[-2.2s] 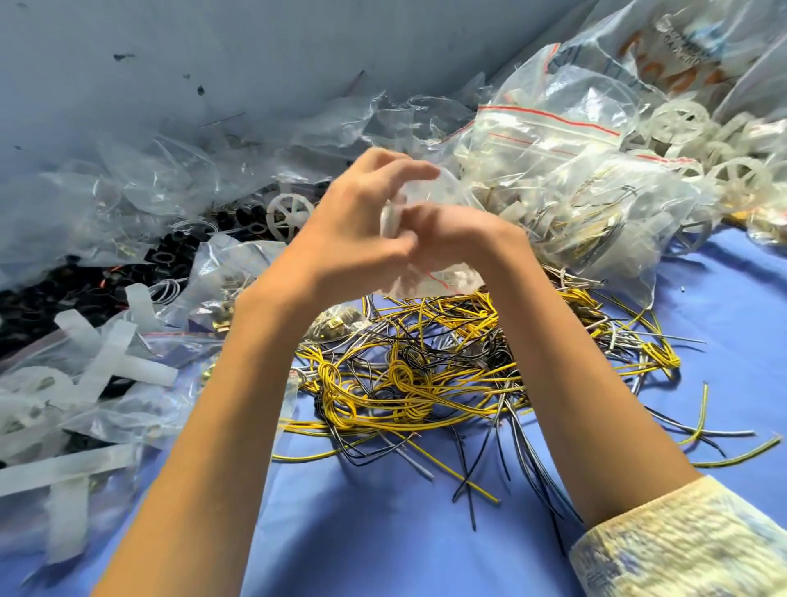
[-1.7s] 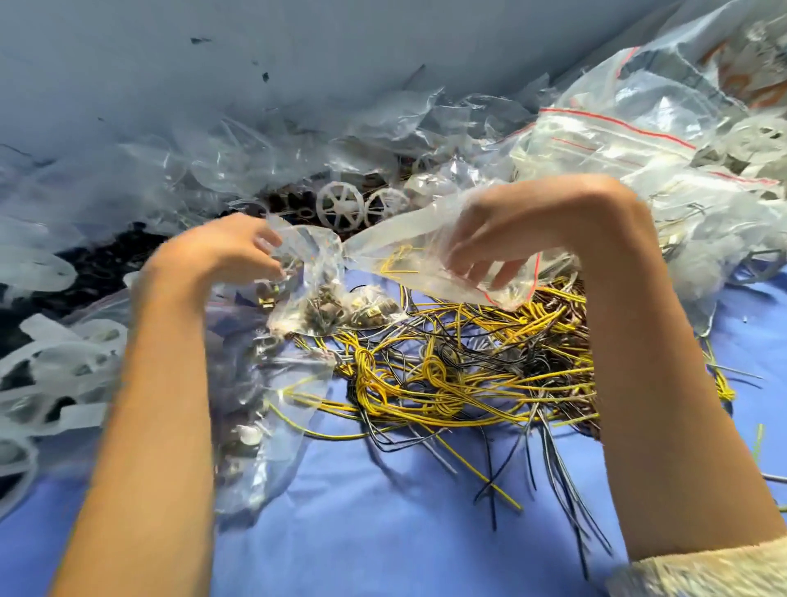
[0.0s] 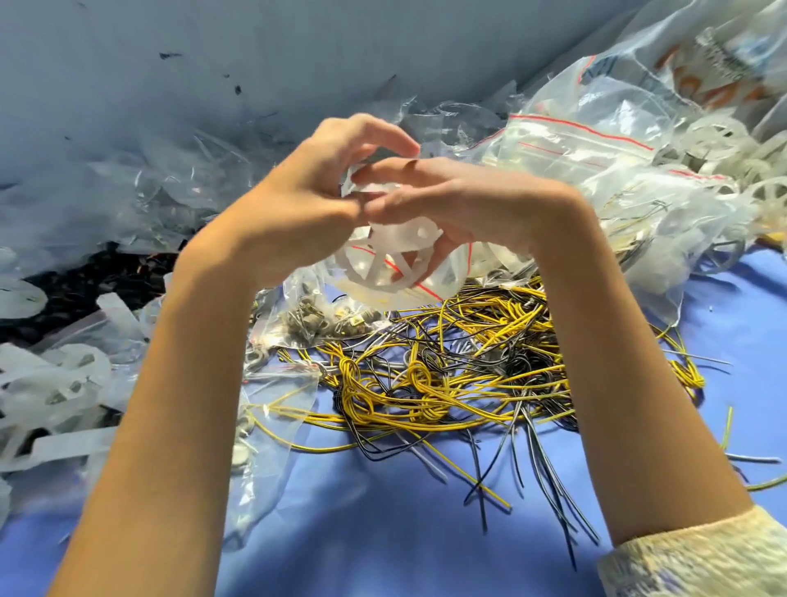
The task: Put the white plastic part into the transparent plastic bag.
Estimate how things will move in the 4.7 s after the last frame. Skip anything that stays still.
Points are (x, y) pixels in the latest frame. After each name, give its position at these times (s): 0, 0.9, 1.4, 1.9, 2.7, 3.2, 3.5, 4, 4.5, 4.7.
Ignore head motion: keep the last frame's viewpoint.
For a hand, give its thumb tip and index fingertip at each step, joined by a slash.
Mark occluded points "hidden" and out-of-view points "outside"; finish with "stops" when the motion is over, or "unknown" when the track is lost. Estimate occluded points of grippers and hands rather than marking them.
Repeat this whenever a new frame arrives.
transparent zip bag with red seal: (412, 252) (446, 270) (455, 269) (446, 265) (387, 251) (392, 239) (394, 231) (396, 237) (384, 245) (385, 243)
yellow cable: hidden (389, 295) (404, 297) (419, 299) hidden hidden hidden (378, 271) (359, 284) (353, 285)
white plastic wheel part: (389, 250) (458, 261) (471, 258) (464, 245) (396, 224) (397, 229) (396, 230) (394, 246) (366, 260) (363, 260)
left hand: (399, 207)/(421, 154) (408, 254)/(404, 251) (422, 254)/(415, 256) (409, 243)/(403, 245) (350, 190)/(356, 202) (351, 202)/(356, 206) (344, 190)/(350, 195) (351, 192)/(355, 198) (302, 168)/(297, 177) (224, 257)/(219, 246)
right hand: (372, 227)/(346, 212) (463, 233)/(442, 249) (471, 238)/(435, 238) (489, 229)/(464, 239) (399, 219)/(423, 244) (405, 236)/(408, 199) (410, 234)/(404, 178) (419, 233)/(414, 176) (409, 236)/(402, 178) (410, 235)/(402, 180)

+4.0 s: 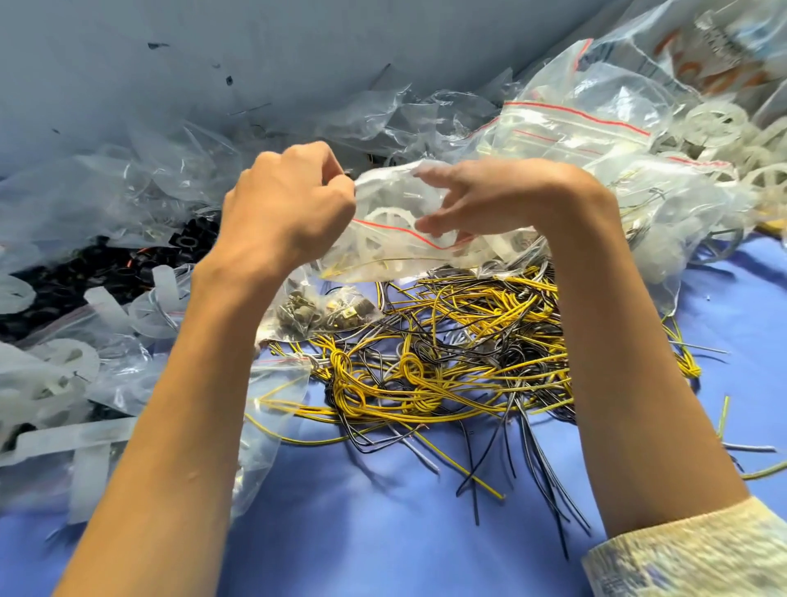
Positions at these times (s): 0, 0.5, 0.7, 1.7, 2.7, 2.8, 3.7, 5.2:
transparent zip bag with red seal: (387, 228) (375, 236) (376, 234) (381, 241) (384, 242) (386, 247) (384, 239) (383, 233)
yellow cable: (369, 262) (350, 276) (344, 277) (344, 280) (344, 276) (345, 278) (346, 278) hidden
white plastic wheel part: (385, 236) (357, 251) (354, 251) (356, 256) (355, 258) (355, 263) (362, 261) hidden
white plastic part with tabs: hidden hidden hidden (260, 208) (386, 208) (389, 219) (404, 207) (378, 199)
left hand: (338, 181)/(345, 187) (289, 157)/(286, 167) (213, 250)/(209, 239) (226, 143)/(260, 121) (363, 134)/(366, 176) (361, 148)/(367, 192) (362, 218)/(354, 225) (379, 204)/(385, 149)
right hand: (410, 223)/(405, 165) (400, 226)/(393, 166) (400, 224)/(393, 169) (357, 172)/(385, 174) (354, 185)/(350, 202) (363, 195)/(347, 205) (385, 182)/(374, 200) (370, 228)/(373, 208)

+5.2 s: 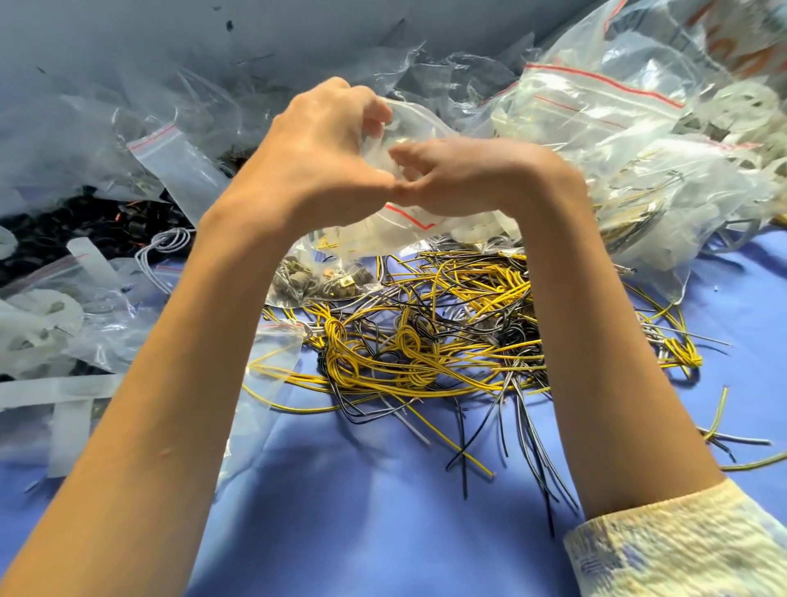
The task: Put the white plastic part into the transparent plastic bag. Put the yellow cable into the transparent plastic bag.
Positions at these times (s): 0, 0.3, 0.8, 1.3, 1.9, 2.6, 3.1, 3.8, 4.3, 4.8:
transparent zip bag with red seal: (387, 197) (390, 187) (369, 188) (345, 183) (340, 176) (360, 189) (357, 196) (304, 143) (350, 155) (384, 157)
yellow cable: hidden (330, 246) (334, 250) (327, 246) (324, 236) hidden hidden (310, 220) (327, 227) (336, 228)
white plastic wheel part: hidden hidden (350, 229) (342, 228) (341, 221) (342, 216) (346, 227) (324, 208) (347, 220) (352, 221)
white plastic part with tabs: (384, 160) (387, 168) (371, 205) (354, 203) (352, 199) (361, 206) (363, 212) (329, 189) (358, 207) (367, 210)
knotted yellow cable: (334, 332) (334, 332) (334, 332) (334, 332) (334, 332) (337, 335) (429, 219) (463, 199) (432, 194) (417, 204)
left hand: (385, 163)/(395, 103) (359, 150)/(387, 97) (339, 149)/(348, 113) (286, 154)/(288, 133) (285, 128)/(272, 112) (302, 224)/(348, 169) (307, 214)/(346, 148) (243, 100)/(242, 78) (334, 118)/(307, 86) (408, 142)/(390, 78)
right hand: (373, 191)/(377, 171) (370, 189)/(376, 156) (388, 169)/(377, 173) (399, 234)/(391, 243) (348, 336)/(317, 317) (340, 342)/(316, 329) (416, 256)/(403, 236) (434, 187)/(429, 180) (421, 178)/(419, 181) (438, 217)/(423, 192)

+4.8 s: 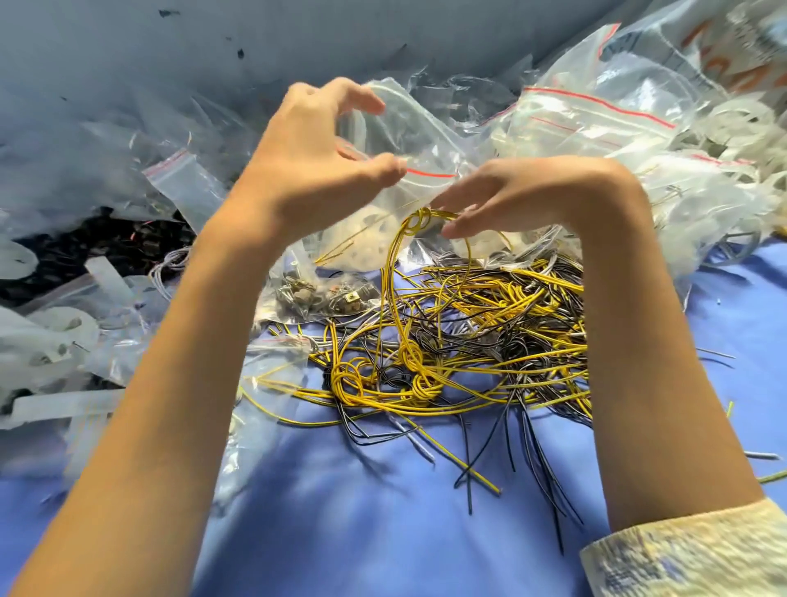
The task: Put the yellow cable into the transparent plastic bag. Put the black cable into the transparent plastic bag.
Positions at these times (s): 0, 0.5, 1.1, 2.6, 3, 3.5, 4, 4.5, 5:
transparent zip bag with red seal: (387, 179) (380, 180) (380, 180) (380, 180) (380, 180) (388, 216) (390, 205) (401, 209) (388, 225)
yellow cable: (342, 246) (348, 242) (348, 242) (348, 242) (348, 242) (342, 265) (344, 262) (348, 262) (336, 269)
white plastic part with tabs: (371, 229) (376, 234) (376, 234) (376, 234) (376, 234) (376, 243) (376, 241) (381, 252) (370, 248)
knotted yellow cable: (419, 222) (416, 225) (414, 232) (413, 254) stops
coiled black cable: hidden hidden (430, 335) (355, 66) (372, 119) (390, 131) (409, 171) (425, 232) (396, 196)
left hand: (410, 165)/(392, 106) (434, 357)/(452, 335) (422, 335)/(421, 338) (321, 48)/(338, 52) (364, 99)/(369, 92) (377, 167)/(370, 168) (339, 162)/(382, 161) (393, 167)/(407, 147) (379, 157)/(406, 155)
right hand: (440, 235)/(425, 210) (429, 238)/(421, 234) (422, 237)/(415, 233) (390, 113)/(368, 154) (396, 89)/(383, 155) (397, 100)/(398, 152) (416, 156)/(438, 182) (419, 218)/(429, 233) (410, 204)/(377, 186)

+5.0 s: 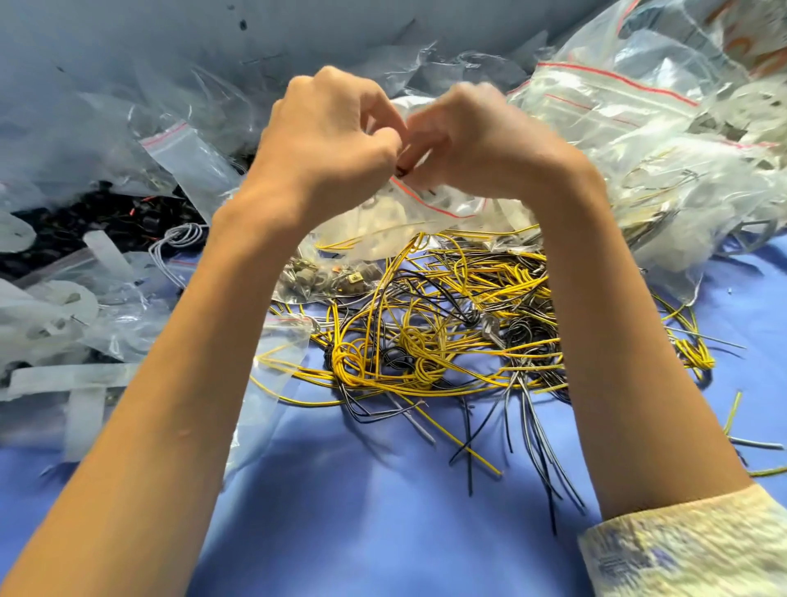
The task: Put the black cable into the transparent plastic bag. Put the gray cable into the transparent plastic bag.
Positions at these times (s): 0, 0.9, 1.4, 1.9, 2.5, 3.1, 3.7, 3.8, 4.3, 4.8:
transparent zip bag with red seal: (393, 203) (448, 188) (394, 206) (394, 202) (395, 201) (396, 198) (409, 167) (408, 163) (400, 165) (424, 134)
white plastic part with tabs: (375, 224) (384, 230) (388, 232) (387, 231) (389, 232) (387, 224) hidden hidden hidden hidden
coiled black cable: (403, 172) (372, 217) (354, 241) (354, 240) (354, 241) (353, 238) hidden hidden hidden hidden
gray cable: (489, 327) (489, 327) hidden hidden hidden (496, 321) (481, 277) (476, 273) (484, 304) (494, 264)
left hand: (387, 128)/(415, 127) (488, 228)/(489, 232) (492, 322)/(503, 312) (498, 332)/(519, 320) (478, 318)/(494, 318) (483, 309)/(481, 305) (483, 267)/(465, 263) (479, 263)/(470, 259) (486, 308)/(501, 283) (496, 263)/(491, 248)
right hand: (417, 181)/(383, 161) (471, 203)/(469, 214) (442, 212)/(441, 222) (442, 205)/(439, 220) (443, 200)/(437, 215) (439, 202)/(435, 216) (438, 187)/(435, 211) (437, 181)/(434, 208) (426, 187)/(428, 215) (423, 151)/(435, 220)

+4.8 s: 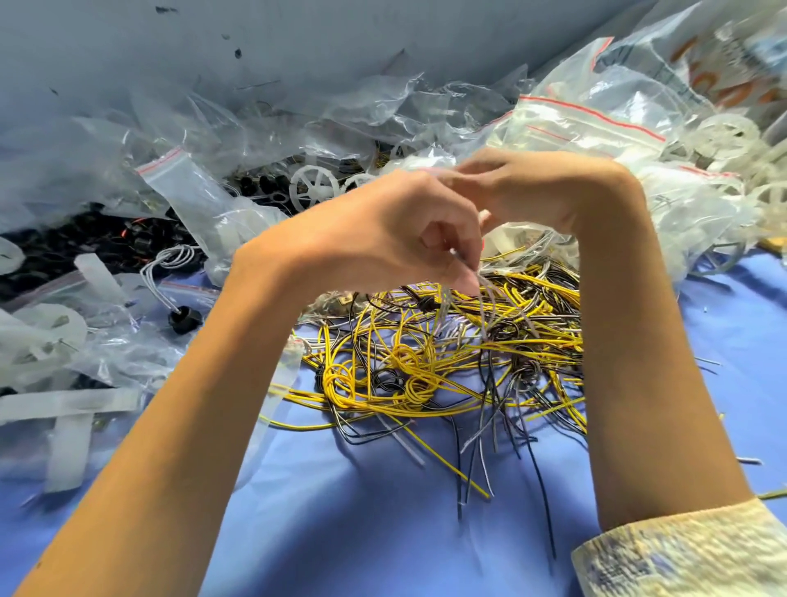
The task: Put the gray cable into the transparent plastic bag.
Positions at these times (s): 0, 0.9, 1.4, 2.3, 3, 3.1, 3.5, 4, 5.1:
transparent zip bag with red seal: (412, 170) (395, 246) (402, 231) (405, 243) (407, 244) (408, 240) (406, 227) (406, 228) (413, 223)
gray cable: (480, 289) (442, 177) (439, 189) (410, 227) (397, 244) (396, 240) (370, 266) (370, 267) (398, 243)
left hand: (482, 287)/(477, 273) (446, 190)/(446, 176) (416, 190)/(424, 179) (402, 221)/(400, 227) (390, 220)/(405, 218) (390, 215)/(412, 210) (398, 205)/(413, 202) (399, 201)/(414, 202) (402, 189)/(422, 181)
right hand: (412, 182)/(424, 246) (423, 203)/(405, 211) (422, 163)/(412, 194) (397, 206)/(388, 219) (389, 223)/(388, 233) (394, 237)/(391, 241) (365, 267)/(400, 272) (376, 244)/(413, 264) (376, 254)/(389, 235)

